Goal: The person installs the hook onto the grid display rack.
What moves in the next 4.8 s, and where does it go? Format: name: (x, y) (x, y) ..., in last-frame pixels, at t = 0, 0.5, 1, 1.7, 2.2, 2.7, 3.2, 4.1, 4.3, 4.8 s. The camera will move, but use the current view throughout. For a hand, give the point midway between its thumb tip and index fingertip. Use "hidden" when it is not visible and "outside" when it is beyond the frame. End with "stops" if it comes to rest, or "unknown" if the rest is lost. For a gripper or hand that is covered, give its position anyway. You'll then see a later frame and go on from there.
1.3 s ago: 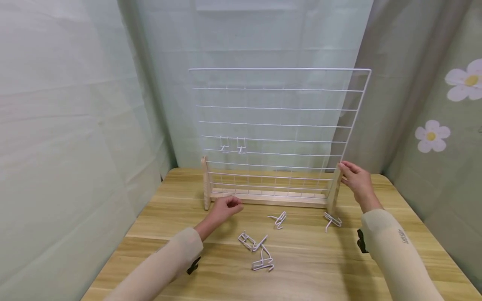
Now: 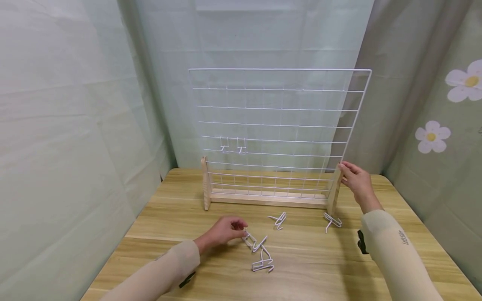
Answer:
white wire hook: (249, 239) (249, 232) (247, 231) (247, 230) (247, 229) stops

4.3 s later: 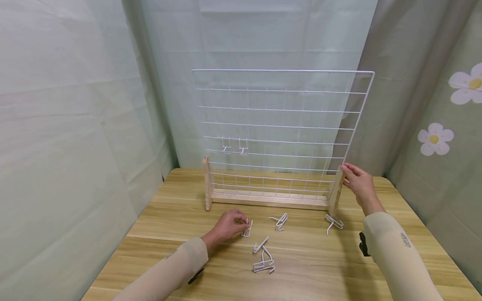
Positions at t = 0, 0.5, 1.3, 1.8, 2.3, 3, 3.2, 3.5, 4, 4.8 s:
white wire hook: (247, 229) (249, 227) (251, 226) (249, 222) (247, 212) (242, 199) (242, 195) (237, 188) (232, 180) (223, 168)
left hand: (241, 227) (238, 226) (239, 228) (238, 225) (236, 216) (233, 203) (232, 199) (229, 193) (223, 184) (214, 172)

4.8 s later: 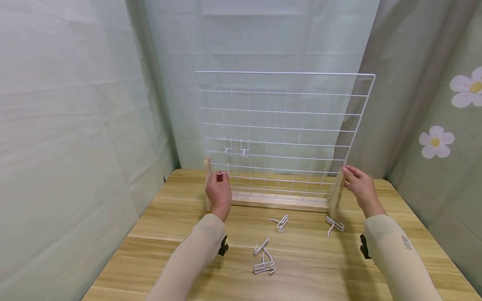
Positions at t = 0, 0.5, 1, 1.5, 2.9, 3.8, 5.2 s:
left hand: (216, 172) (216, 171) (219, 171) (220, 173) (220, 179) (231, 187) (263, 209)

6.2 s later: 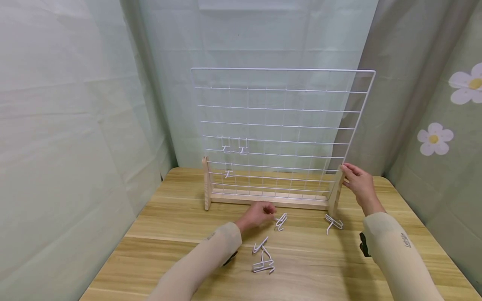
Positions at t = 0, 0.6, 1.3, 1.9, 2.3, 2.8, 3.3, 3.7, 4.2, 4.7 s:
white wire hook: (281, 221) (281, 221) (282, 222) (282, 222) (282, 222) (282, 222) (281, 220) (280, 218) (277, 215) (273, 210)
left hand: (267, 217) (267, 222) (270, 225) (272, 225) (272, 225) (272, 225) (271, 222) (270, 219) (267, 217) (264, 212)

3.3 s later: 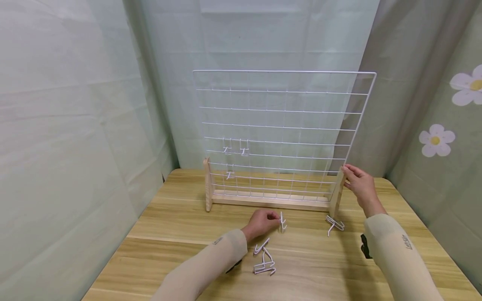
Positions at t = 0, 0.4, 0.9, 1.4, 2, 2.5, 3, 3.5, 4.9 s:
white wire hook: (282, 221) (281, 219) (278, 216) (274, 211) (267, 205) (261, 201) (255, 197) (250, 193) (245, 174)
left hand: (272, 223) (271, 220) (269, 218) (265, 213) (260, 208) (254, 204) (246, 199) (243, 195) (236, 175)

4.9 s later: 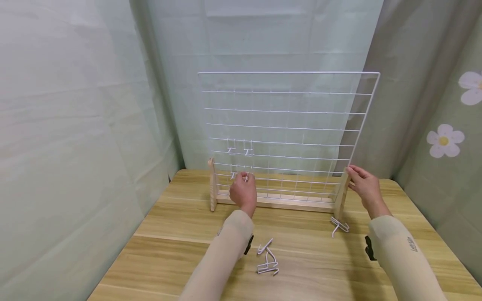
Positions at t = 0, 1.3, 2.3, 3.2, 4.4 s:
left hand: (240, 175) (240, 175) (241, 181) (230, 191) (204, 178)

